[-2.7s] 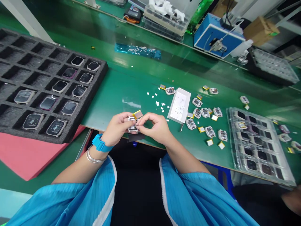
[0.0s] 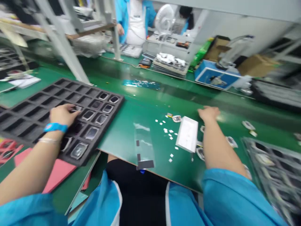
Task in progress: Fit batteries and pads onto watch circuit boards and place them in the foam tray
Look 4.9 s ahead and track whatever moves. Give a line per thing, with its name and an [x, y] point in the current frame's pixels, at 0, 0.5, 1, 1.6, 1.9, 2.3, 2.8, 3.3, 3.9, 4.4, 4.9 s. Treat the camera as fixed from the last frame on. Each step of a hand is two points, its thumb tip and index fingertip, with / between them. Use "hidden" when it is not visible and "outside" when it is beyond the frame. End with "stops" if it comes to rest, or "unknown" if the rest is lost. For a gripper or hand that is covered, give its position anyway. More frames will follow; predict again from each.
silver watch case with battery: hidden [205, 113] [200, 157] [166, 158] [170, 157] [174, 157] [161, 152] [158, 153] [154, 150] [154, 156] [136, 145]
right hand: [196, 102]/[197, 107] [203, 113]/[207, 112] [178, 149]/[173, 143] [162, 160]/[161, 160] [159, 158]/[154, 158] [159, 156]/[154, 158] [187, 140]/[184, 136] [162, 150]/[159, 152] [154, 152]/[154, 142] [159, 151]/[157, 143] [145, 147]/[143, 147]

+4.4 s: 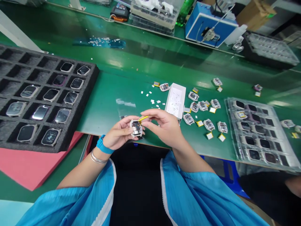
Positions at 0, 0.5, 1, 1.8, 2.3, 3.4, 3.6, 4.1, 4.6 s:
silver watch case with battery: [136, 128] [117, 120] [117, 119] [127, 124] [127, 123] [130, 122] [131, 122] [117, 124] outside
silver watch case with battery: [217, 82] [217, 82] [217, 82] [217, 82] [217, 82] [217, 82] [217, 82] [217, 82] [203, 76]
left hand: [136, 129]/[139, 119] [124, 116]/[121, 114] [123, 115]/[120, 113] [135, 122]/[133, 122] [135, 121]/[132, 121] [133, 119]/[137, 113] [135, 124]/[137, 112] [118, 125]/[125, 112] [10, 129]/[5, 127]
right hand: [143, 123]/[140, 115] [130, 122]/[128, 122] [128, 129]/[127, 130] [132, 124]/[135, 124] [134, 123]/[134, 126] [136, 125]/[131, 127] [134, 126]/[134, 116] [163, 85]/[169, 85] [193, 64]/[205, 71]

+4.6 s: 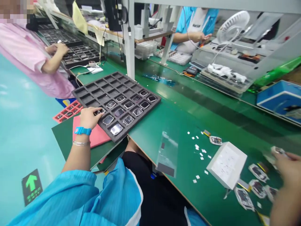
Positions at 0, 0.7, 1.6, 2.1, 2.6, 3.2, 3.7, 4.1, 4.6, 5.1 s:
silver watch case with battery: [99, 112] [106, 113] stops
silver watch case with battery: [279, 153] [224, 164] [232, 172] [225, 170] [218, 168] [221, 172] [228, 179] [213, 174] [192, 168] [189, 166]
left hand: [102, 112]/[101, 109] [186, 161]/[190, 146] [185, 160]/[189, 148] [186, 167]/[190, 152] [185, 166]/[187, 151] [185, 161]/[188, 154] [186, 166]/[191, 159] [188, 164]/[185, 159] [179, 161]/[177, 157] [179, 162]/[178, 158]
right hand: [267, 135]/[287, 152] [187, 162]/[188, 159] [236, 174]/[226, 166] [195, 163]/[191, 163] [191, 162]/[187, 164] [184, 165]/[186, 151] [196, 163]/[193, 157] [187, 156]/[185, 148] [175, 171]/[173, 170] [180, 177]/[179, 178]

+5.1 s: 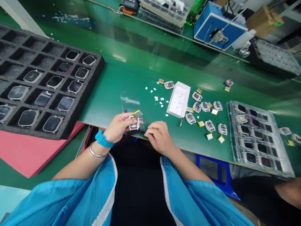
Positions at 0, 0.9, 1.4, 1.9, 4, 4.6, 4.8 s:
silver watch case with battery: [134, 123] [135, 125] [137, 124] [136, 121] [44, 60] stops
purple watch case with battery: [230, 83] [230, 83] [230, 83] [230, 83] [210, 71] [155, 108] [144, 112]
left hand: [141, 121]/[140, 117] [143, 123]/[143, 119] [143, 125]/[144, 117] [136, 120]/[141, 113] [109, 92]/[106, 80] [154, 121]/[154, 101] [145, 127]/[144, 106]
right hand: [146, 132]/[145, 133] [139, 126]/[143, 124] [142, 115]/[142, 116] [139, 124]/[133, 125] [207, 68]/[209, 64] [153, 117]/[154, 113] [146, 119]/[143, 119]

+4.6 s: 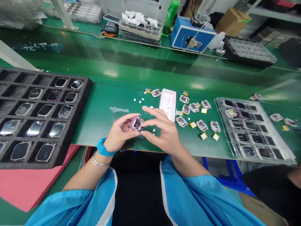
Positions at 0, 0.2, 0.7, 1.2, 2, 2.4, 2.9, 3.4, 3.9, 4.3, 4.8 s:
purple watch case with battery: [137, 124] [127, 130] [130, 130] [134, 128] [127, 129] [131, 136] [132, 139] [118, 139] stops
left hand: [141, 134]/[138, 115] [134, 141]/[129, 121] [137, 139]/[129, 123] [137, 136]/[132, 120] [128, 134]/[128, 120] [131, 136]/[133, 124] [139, 134]/[139, 129] [125, 133]/[126, 129] [129, 134]/[128, 131] [133, 135]/[133, 130] [132, 133]/[132, 129]
right hand: [140, 131]/[140, 127] [134, 134]/[132, 134] [135, 133]/[133, 137] [154, 119]/[152, 119] [142, 134]/[142, 131] [143, 144]/[138, 135] [136, 127]/[132, 123] [132, 141]/[132, 142] [137, 145]/[136, 148] [130, 139]/[133, 139] [130, 137]/[131, 140]

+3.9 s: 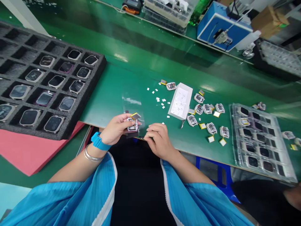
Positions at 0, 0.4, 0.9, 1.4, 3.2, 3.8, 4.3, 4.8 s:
purple watch case with battery: [132, 124] [135, 125] [135, 124] [142, 123] hidden [43, 38] [48, 40] hidden
silver watch case with battery: [171, 86] [171, 86] [171, 86] [171, 86] [171, 86] [168, 85] [161, 95] [159, 126]
left hand: [140, 121]/[138, 119] [144, 123]/[143, 119] [143, 121]/[142, 118] [147, 127]/[147, 117] unknown
right hand: [146, 134]/[145, 137] [140, 127]/[143, 127] [140, 125]/[140, 128] [146, 116]/[145, 116] [165, 99]/[162, 94] [171, 89]/[167, 86] [161, 99]/[159, 95] [163, 127]/[153, 122]

